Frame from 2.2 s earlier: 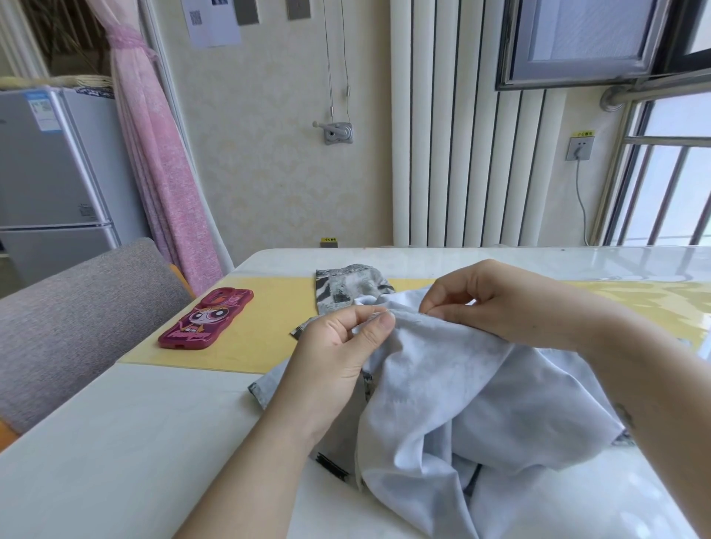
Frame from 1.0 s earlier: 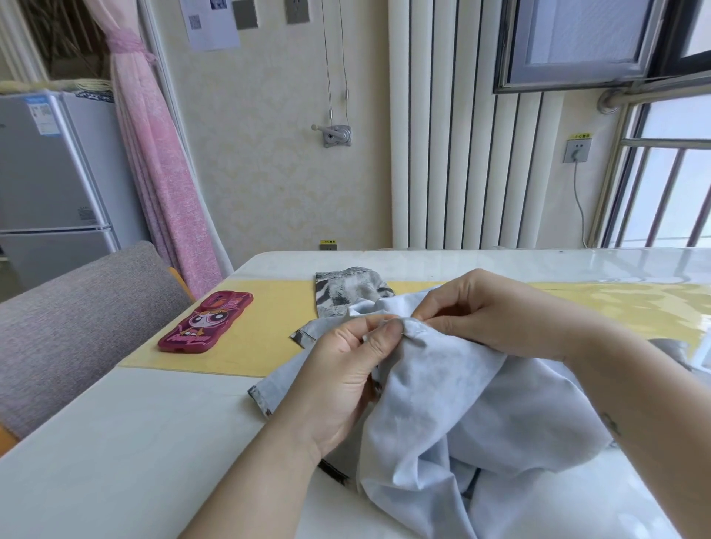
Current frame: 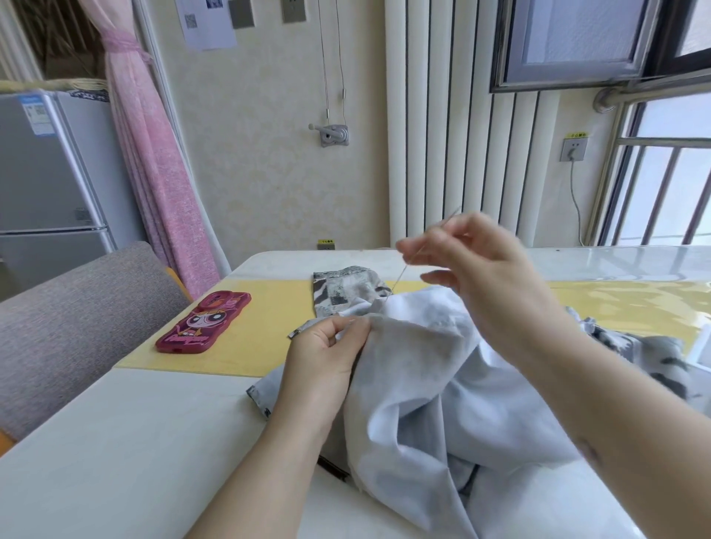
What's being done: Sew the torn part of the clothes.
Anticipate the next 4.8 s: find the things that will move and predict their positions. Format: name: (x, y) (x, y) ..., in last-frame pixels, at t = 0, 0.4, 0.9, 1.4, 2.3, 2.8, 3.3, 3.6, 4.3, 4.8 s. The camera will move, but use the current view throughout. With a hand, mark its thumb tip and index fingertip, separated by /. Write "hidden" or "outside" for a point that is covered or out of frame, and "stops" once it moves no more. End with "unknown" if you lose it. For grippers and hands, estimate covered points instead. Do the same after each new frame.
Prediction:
light grey garment with dark print: (450, 395) (446, 390) (442, 389) (450, 395) (447, 394) (439, 405) (438, 406) (440, 406) (446, 411) (440, 403)
sewing needle with white thread: (450, 217) (449, 259) (444, 288) (423, 305) (415, 262) (379, 314) (377, 319) (376, 320) (375, 318) (362, 313)
left hand: (368, 315)/(381, 326) (345, 331)/(350, 350) (330, 316)/(339, 332) (363, 305)/(369, 312) (358, 313)/(363, 319) (363, 308)/(365, 316) (363, 309)/(362, 315) (360, 309)/(362, 315) (377, 305)/(377, 316) (366, 295)/(365, 308)
right hand: (424, 230)/(432, 240) (431, 239)/(438, 222) (424, 244)/(437, 239) (390, 319)/(406, 330) (420, 268)/(413, 291) (397, 318)/(387, 350) (394, 324)/(386, 353) (395, 324)/(387, 354) (379, 314)/(378, 331) (367, 316)/(361, 320)

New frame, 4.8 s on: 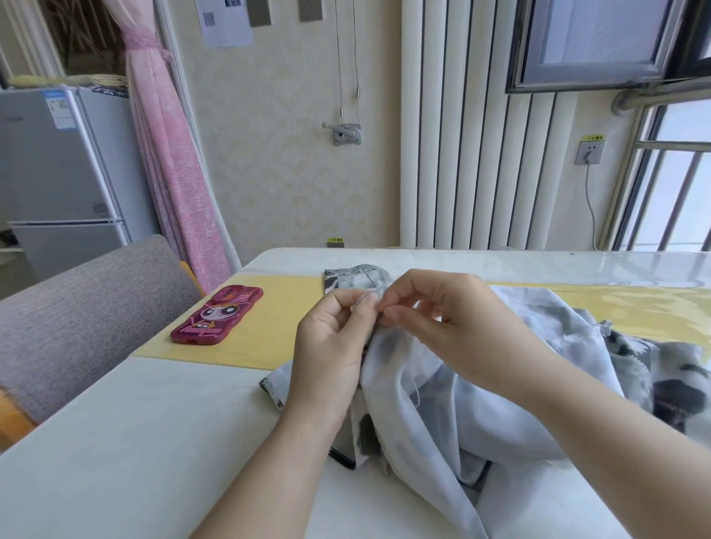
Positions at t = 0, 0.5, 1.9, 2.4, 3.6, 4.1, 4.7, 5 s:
light grey garment with dark print: (455, 400) (465, 394) (465, 390) (469, 389) (470, 398) (471, 398) (471, 393) (471, 392)
sewing needle with white thread: (379, 309) (400, 300) (425, 253) (430, 280) (434, 322) (427, 318) hidden hidden
left hand: (383, 291)/(382, 304) (407, 311)/(415, 311) (393, 307)/(396, 317) (401, 325)/(405, 316) (417, 328)/(417, 321) (412, 334)/(425, 327) (409, 322)/(417, 316) (410, 316)/(416, 313)
right hand: (383, 312)/(378, 315) (399, 297)/(396, 318) (422, 260)/(421, 284) (432, 278)/(433, 297) (437, 319)/(426, 338) (428, 322)/(420, 344) (425, 317)/(408, 336) (426, 314)/(406, 333)

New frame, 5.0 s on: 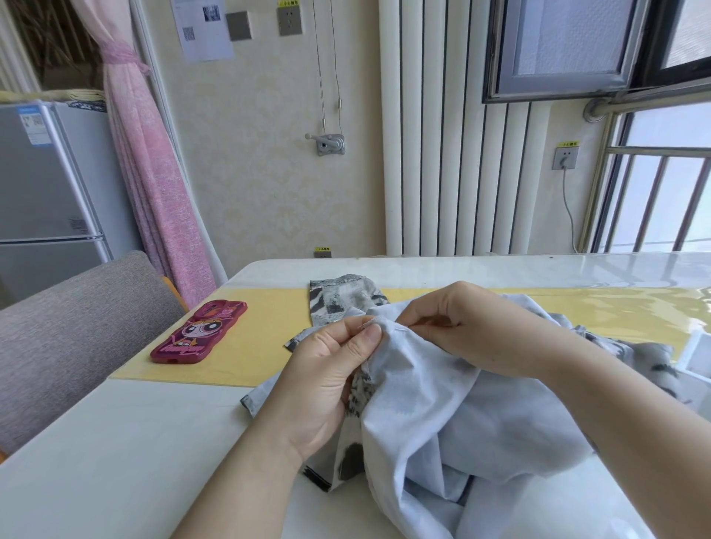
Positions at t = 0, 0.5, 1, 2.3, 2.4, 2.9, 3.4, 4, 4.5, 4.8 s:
sewing needle with white thread: hidden hidden hidden (398, 299) (390, 313) (419, 288) (364, 297) (384, 299) (382, 301) (378, 304)
left hand: (388, 328)/(395, 325) (385, 336)/(397, 327) (386, 331)/(395, 321) (354, 324)/(362, 320) (358, 327)/(364, 328) (362, 323)/(362, 321) (372, 315)/(372, 320) (361, 330)/(368, 322) (363, 331)/(369, 324) (357, 318)/(364, 317)
right hand: (405, 325)/(385, 345) (396, 325)/(385, 334) (367, 328)/(365, 335) (371, 327)/(380, 337) (377, 351)/(404, 361) (398, 315)/(446, 321) (379, 300)/(366, 329) (391, 306)/(375, 326) (387, 309)/(371, 329) (393, 312)/(371, 329)

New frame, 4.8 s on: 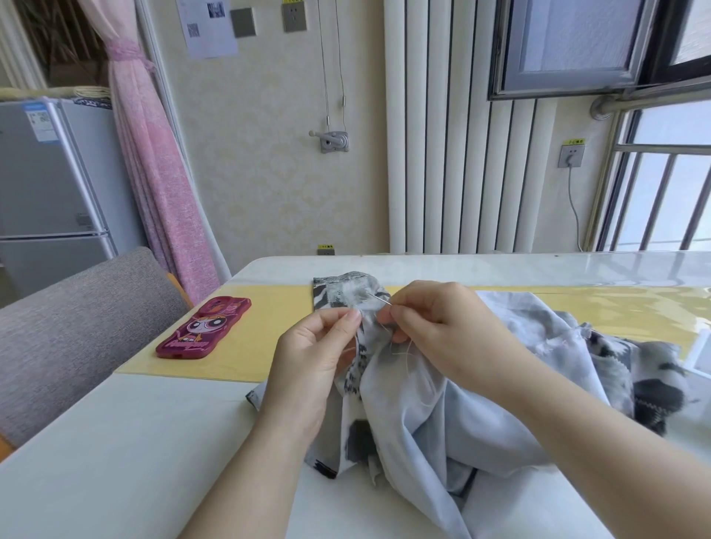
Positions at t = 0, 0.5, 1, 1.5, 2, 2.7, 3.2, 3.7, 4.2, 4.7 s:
sewing needle with white thread: (383, 300) (370, 315) (369, 318) (373, 311) (378, 303) (384, 287) (488, 229) (432, 251) (389, 283) (376, 302)
left hand: (362, 314)/(369, 313) (347, 303)/(349, 304) (348, 304)/(349, 307) (366, 311)/(372, 315) (375, 312)/(380, 311) (389, 326)/(395, 320) (375, 312)/(382, 313) (369, 317)/(377, 314) (372, 305)/(377, 311) (377, 314)/(383, 312)
right hand: (398, 309)/(376, 325) (375, 321)/(360, 336) (374, 326)/(368, 350) (374, 312)/(379, 318) (369, 306)/(383, 305) (382, 307)/(389, 321) (475, 240)/(470, 246) (431, 246)/(430, 258) (403, 292)/(408, 299) (369, 315)/(393, 319)

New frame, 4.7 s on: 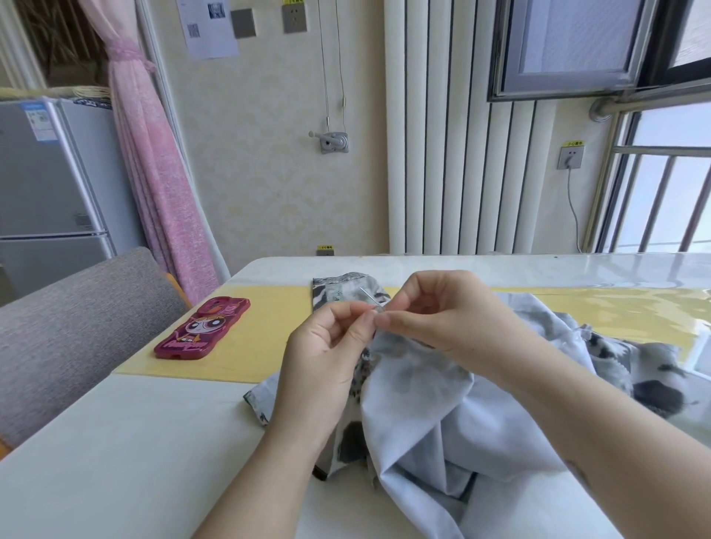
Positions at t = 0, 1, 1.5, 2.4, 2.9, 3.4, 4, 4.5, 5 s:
light grey garment with dark print: (450, 400) (451, 403) (450, 402) (447, 402) (445, 401) (445, 404) (437, 414) (435, 388) (441, 388)
sewing needle with white thread: (375, 303) (403, 305) (412, 310) (394, 312) (381, 297) (373, 306) (387, 265) (401, 257) (415, 293)
left hand: (376, 315)/(382, 314) (406, 334)/(415, 326) (407, 335)/(414, 328) (396, 322)/(404, 321) (385, 319)/(391, 322) (379, 312)/(381, 325) (334, 325)/(338, 330) (331, 306)/(339, 310) (335, 303)/(350, 300)
right hand: (368, 317)/(393, 320) (418, 304)/(408, 309) (416, 304)/(412, 312) (409, 305)/(391, 311) (402, 292)/(375, 292) (372, 307)/(370, 311) (391, 269)/(379, 274) (381, 280)/(387, 291) (405, 310)/(408, 317)

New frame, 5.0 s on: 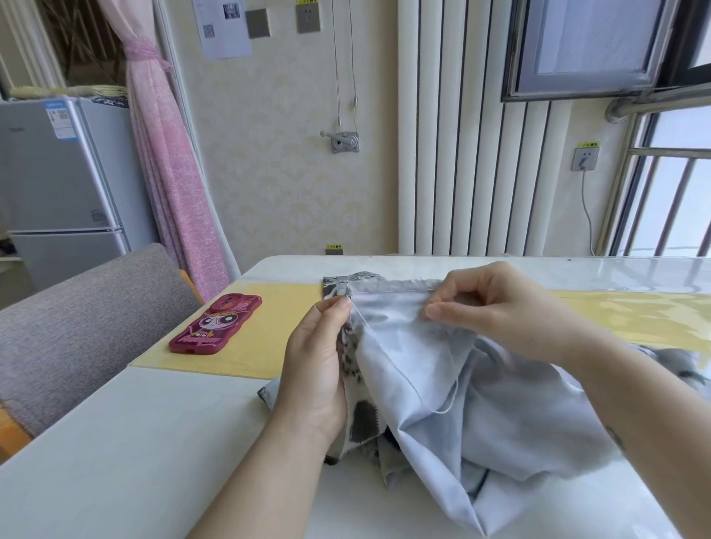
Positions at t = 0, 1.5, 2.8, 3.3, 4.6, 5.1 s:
light grey garment with dark print: (455, 389) (447, 416) (458, 403) (459, 403) (471, 403) (469, 403)
sewing needle with white thread: (431, 293) (365, 311) (383, 311) (384, 307) (456, 237) (433, 252)
left hand: (349, 302)/(364, 299) (351, 304)/(357, 308) (377, 304)/(382, 312) (382, 307)/(390, 304) (423, 342)/(437, 337) (443, 360)/(448, 353)
right hand: (420, 310)/(423, 317) (370, 319)/(375, 343) (385, 305)/(393, 319) (377, 316)/(397, 313) (442, 246)/(437, 257) (424, 262)/(421, 273)

